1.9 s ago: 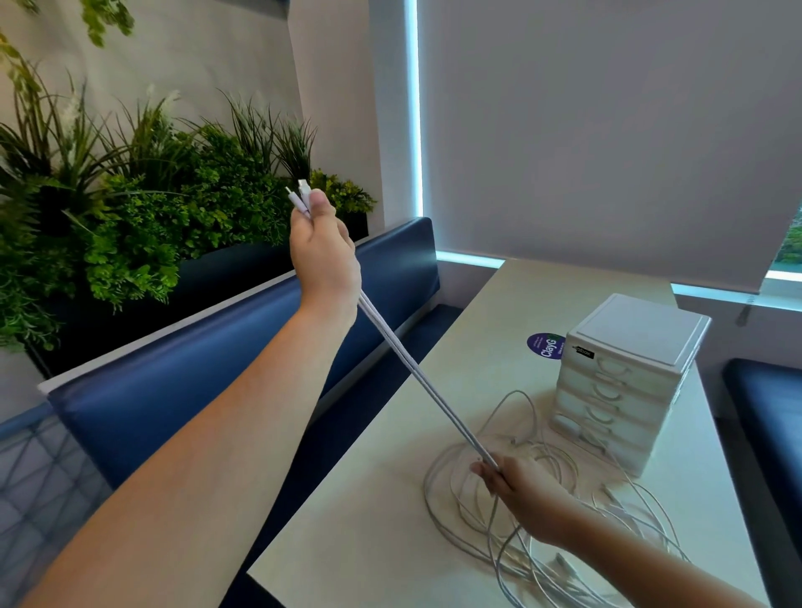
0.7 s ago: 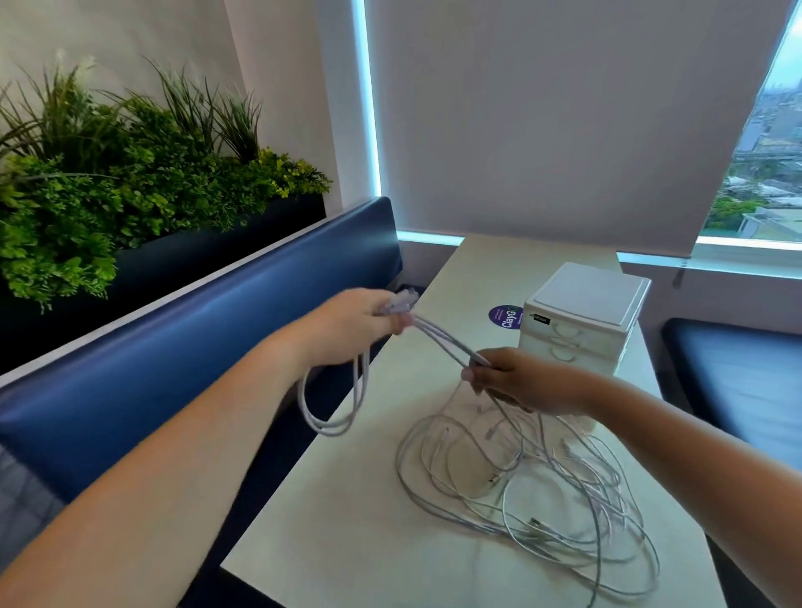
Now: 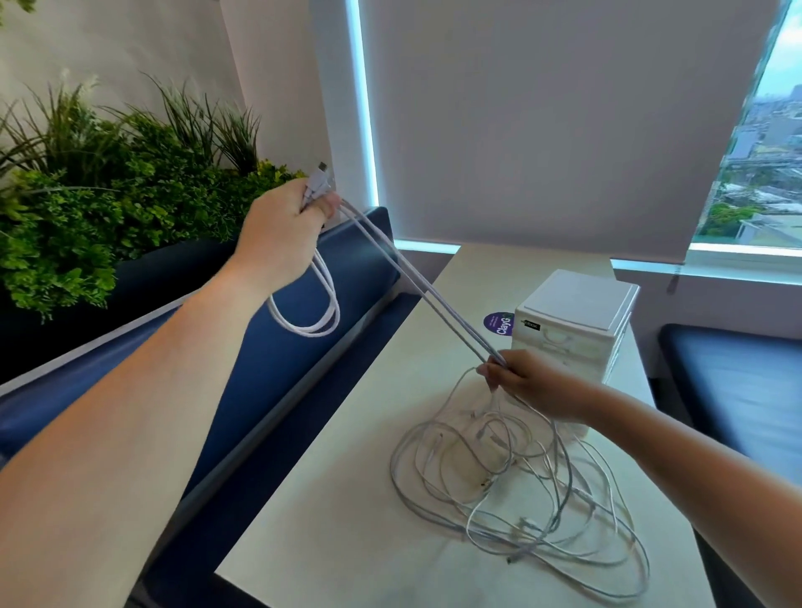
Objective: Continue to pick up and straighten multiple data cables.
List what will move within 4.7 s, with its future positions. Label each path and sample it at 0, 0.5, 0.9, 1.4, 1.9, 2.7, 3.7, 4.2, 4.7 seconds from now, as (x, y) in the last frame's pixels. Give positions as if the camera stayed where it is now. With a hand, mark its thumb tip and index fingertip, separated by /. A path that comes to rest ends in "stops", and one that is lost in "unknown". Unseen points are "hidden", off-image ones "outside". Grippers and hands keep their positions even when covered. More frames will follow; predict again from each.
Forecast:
bunch of white data cables: (407, 270) (391, 264) (386, 272) (381, 272) (377, 268) (375, 269) (375, 277) (372, 270) (380, 274)
left hand: (332, 187)/(326, 214) (276, 152)/(285, 180) (250, 159)/(262, 184) (235, 158)/(251, 185) (227, 160)/(243, 185) (225, 150)/(242, 175) (227, 143)/(243, 166) (217, 134)/(230, 154) (232, 136)/(248, 158)
right hand: (478, 366)/(493, 391) (501, 399)/(519, 418) (526, 398)/(531, 417) (534, 401)/(533, 416) (524, 390)/(523, 396) (532, 392)/(551, 417) (543, 432)/(550, 442) (533, 418)/(546, 441) (537, 424)/(566, 458)

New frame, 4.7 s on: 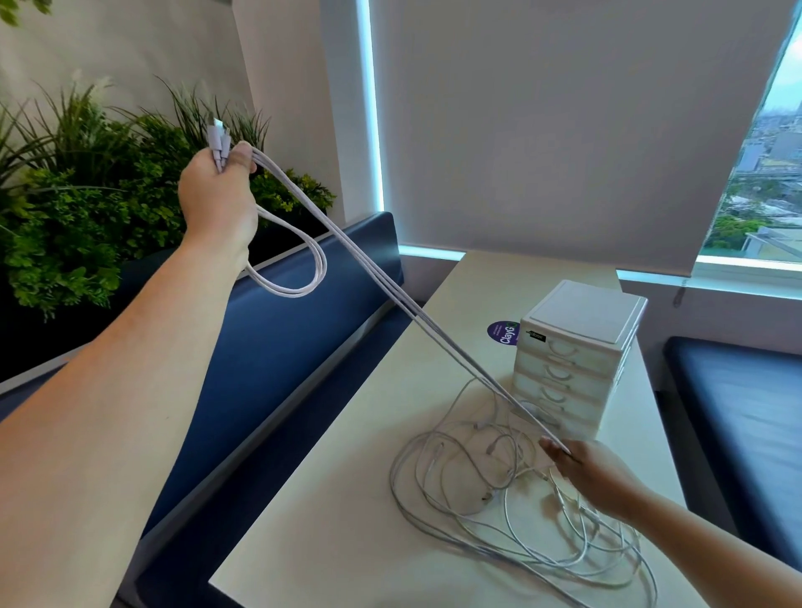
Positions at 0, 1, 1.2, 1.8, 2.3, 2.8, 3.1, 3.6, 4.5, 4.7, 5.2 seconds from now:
bunch of white data cables: (386, 282) (405, 377) (417, 373) (430, 322) (396, 443) (374, 460) (357, 449) (374, 485) (425, 559) (425, 555) (433, 545)
left hand: (241, 140)/(257, 163) (380, 208)/(352, 240) (402, 209)/(382, 245) (357, 221)/(343, 262) (313, 217)/(309, 254) (291, 197)/(290, 235) (239, 187)/(252, 226) (243, 196)/(262, 226) (334, 277)/(335, 314) (356, 304)/(348, 338) (391, 372)/(381, 398)
right hand: (542, 439)/(571, 475) (482, 460)/(481, 402) (404, 392)/(424, 309) (505, 364)/(516, 416) (547, 572)/(542, 541) (357, 503)/(373, 432) (375, 488)/(398, 506) (396, 553)/(423, 560) (477, 471)/(483, 462) (502, 445)/(516, 432) (487, 446)/(481, 425)

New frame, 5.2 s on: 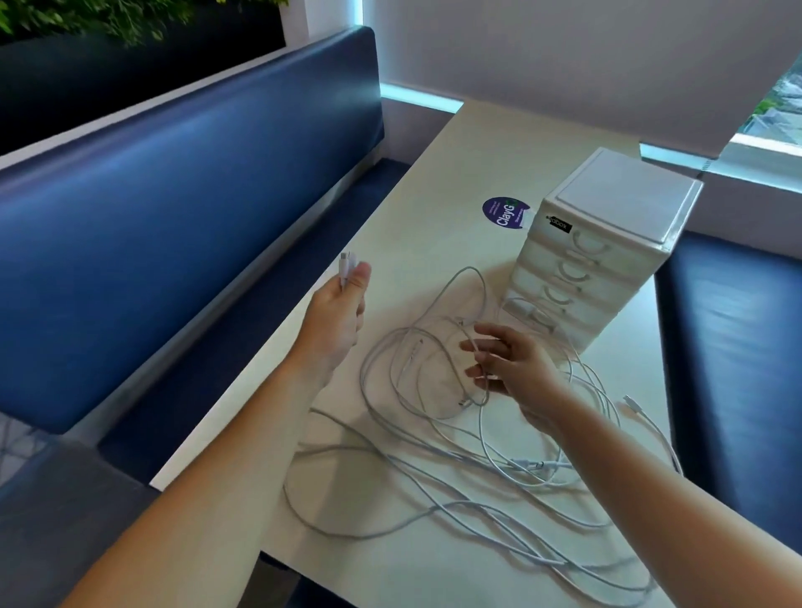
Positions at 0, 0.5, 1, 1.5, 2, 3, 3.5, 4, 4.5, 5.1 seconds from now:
bunch of white data cables: (407, 474) (410, 479) (409, 482) (414, 484) (417, 484) (334, 465) (294, 450) (396, 472) (314, 470) (298, 444)
white USB cable: (366, 389) (423, 410) (424, 415) (427, 416) (426, 424) (407, 345) (418, 313) (437, 268) (431, 233) (426, 230)
left hand: (365, 264)/(350, 298) (371, 313)/(383, 334) (378, 325)/(398, 343) (382, 310)/(387, 338) (400, 326)/(412, 346) (260, 139)/(282, 170) (116, 43)/(147, 75) (430, 271)/(410, 304) (300, 97)/(300, 156) (157, 69)/(169, 124)
right hand: (477, 355)/(473, 330) (411, 389)/(401, 362) (410, 394)/(400, 367) (410, 388)/(399, 361) (410, 394)/(398, 371) (419, 359)/(437, 390) (462, 348)/(482, 377) (437, 270)/(463, 306) (458, 292)/(476, 317) (532, 273)/(539, 303)

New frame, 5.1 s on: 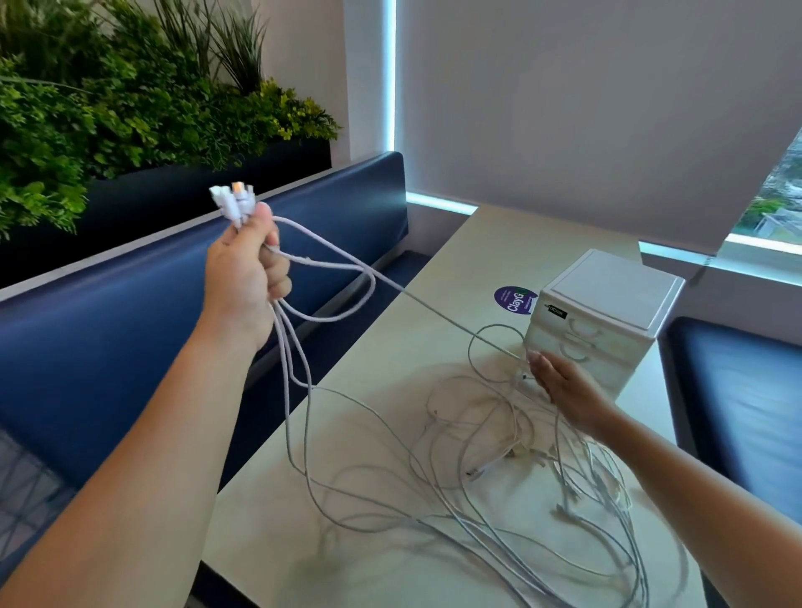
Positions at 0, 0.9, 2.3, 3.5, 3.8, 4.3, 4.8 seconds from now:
bunch of white data cables: (326, 489) (312, 514) (395, 418) (407, 438) (422, 456) (471, 393) (422, 292)
white USB cable: (439, 313) (452, 349) hidden hidden hidden hidden hidden
left hand: (262, 207)/(265, 241) (366, 244)/(356, 282) (326, 158)/(346, 207) (398, 267)/(387, 296) (487, 412)/(463, 425) (464, 358)/(419, 392) (299, 148)/(269, 208)
right hand: (531, 352)/(540, 379) (510, 398)/(515, 351) (398, 452)/(390, 473) (487, 391)/(524, 446) (470, 369)/(507, 423) (472, 429)/(504, 459) (569, 439)/(594, 475)

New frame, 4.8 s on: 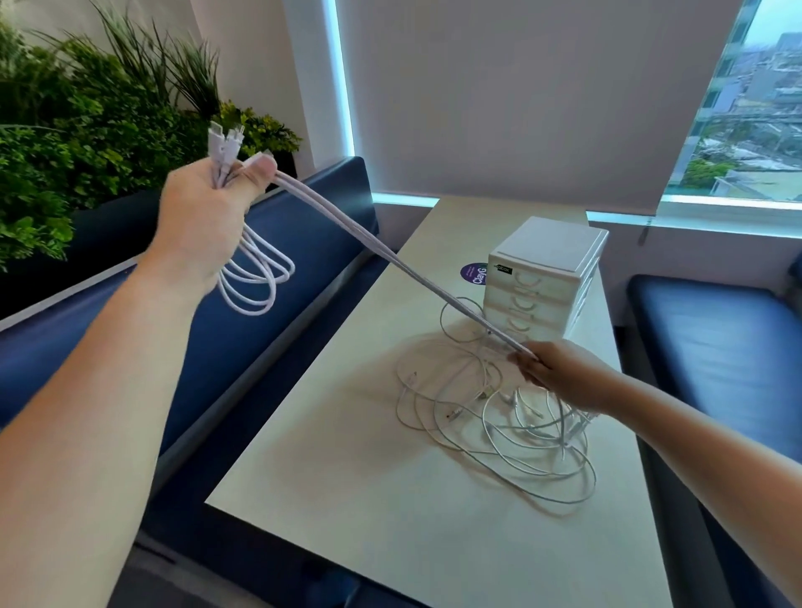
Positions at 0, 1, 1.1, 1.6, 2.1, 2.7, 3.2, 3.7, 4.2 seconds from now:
bunch of white data cables: (376, 247) (403, 454) (405, 454) (417, 426) (399, 417) (386, 406) (380, 419) (409, 512) (406, 499)
left hand: (270, 148)/(253, 192) (370, 308)/(347, 330) (436, 341)/(422, 335) (459, 361)/(456, 375) (432, 328)/(430, 339) (419, 323)/(403, 340) (413, 357)/(400, 372) (345, 302)/(341, 326) (317, 268)/(310, 292)
right hand: (511, 355)/(531, 376) (536, 388)/(542, 398) (514, 398)/(527, 412) (496, 394)/(519, 415) (501, 395)/(504, 397) (477, 449)/(497, 466) (478, 448)/(518, 460) (576, 514)/(619, 516) (585, 487)/(581, 464)

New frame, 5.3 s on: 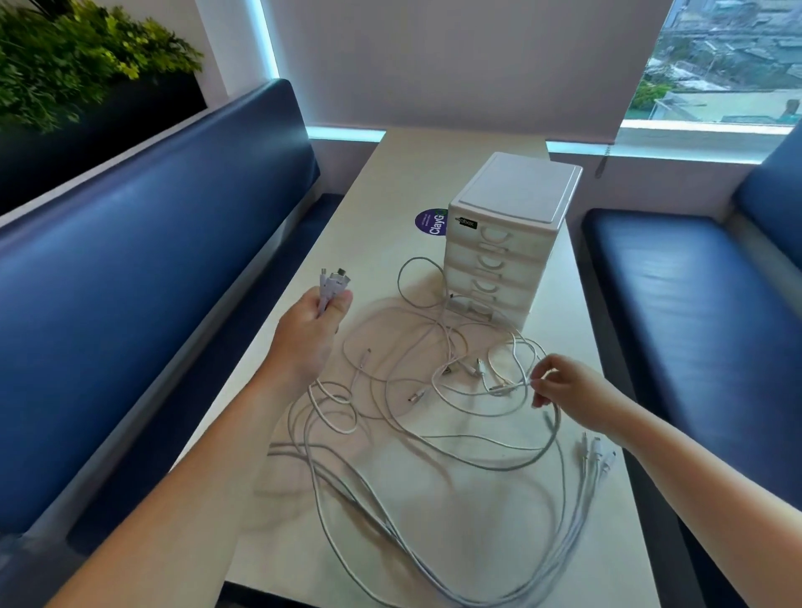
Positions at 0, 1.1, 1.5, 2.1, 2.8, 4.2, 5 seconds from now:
bunch of white data cables: (370, 508) (377, 522) (377, 535) (379, 542) (384, 542) (381, 544) (343, 496)
white data cable: (501, 468) (500, 459) (508, 499) (512, 498) (498, 534) (477, 495) (400, 398)
left hand: (344, 288)/(329, 318) (373, 318)/(380, 349) (363, 329)/(387, 354) (352, 334)/(388, 362) (386, 339)/(409, 346) (380, 307)/(404, 331) (24, 147)/(79, 181)
right hand: (531, 382)/(533, 385) (505, 350)/(517, 335) (546, 385)/(527, 374) (587, 409)/(552, 393) (446, 376)/(454, 369) (409, 379)/(417, 403) (458, 417)/(483, 441)

